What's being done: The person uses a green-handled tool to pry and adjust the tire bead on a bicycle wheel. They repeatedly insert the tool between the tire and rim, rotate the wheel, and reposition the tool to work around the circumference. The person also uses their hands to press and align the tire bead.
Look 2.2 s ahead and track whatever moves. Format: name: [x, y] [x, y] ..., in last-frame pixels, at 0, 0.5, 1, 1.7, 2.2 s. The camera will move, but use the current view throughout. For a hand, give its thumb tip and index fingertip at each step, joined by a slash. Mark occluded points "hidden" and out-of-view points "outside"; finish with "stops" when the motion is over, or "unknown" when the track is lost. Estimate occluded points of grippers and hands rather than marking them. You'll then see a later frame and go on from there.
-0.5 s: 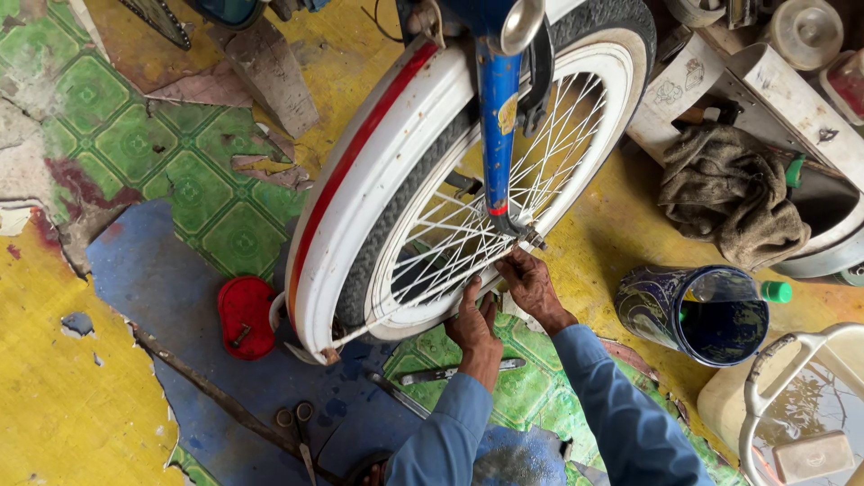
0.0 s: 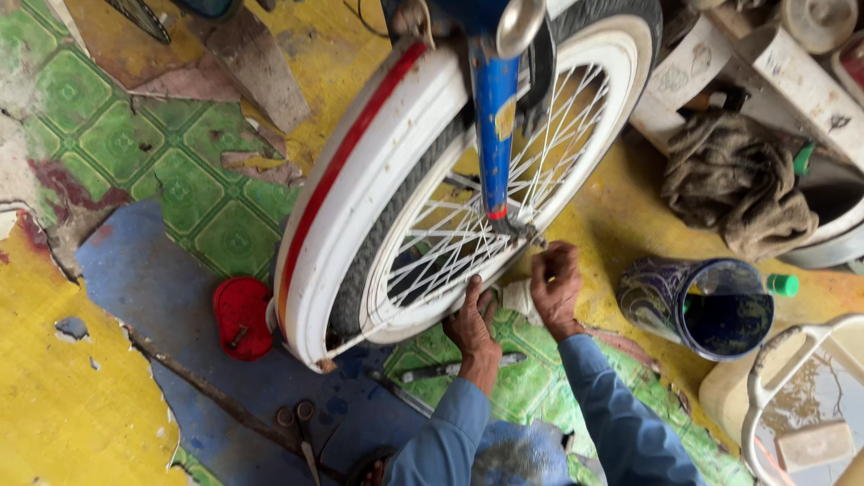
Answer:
bicycle wheel with white rim: [494, 192] [485, 162] [475, 152] stops
left hand: [478, 284]/[461, 284] [416, 302]/[393, 289] [375, 286]/[371, 248] [401, 255]/[382, 242] [393, 281]/[375, 248]
right hand: [540, 255]/[549, 247] [447, 312]/[462, 271] [389, 321]/[419, 273] [404, 304]/[412, 271] [398, 324]/[419, 273]

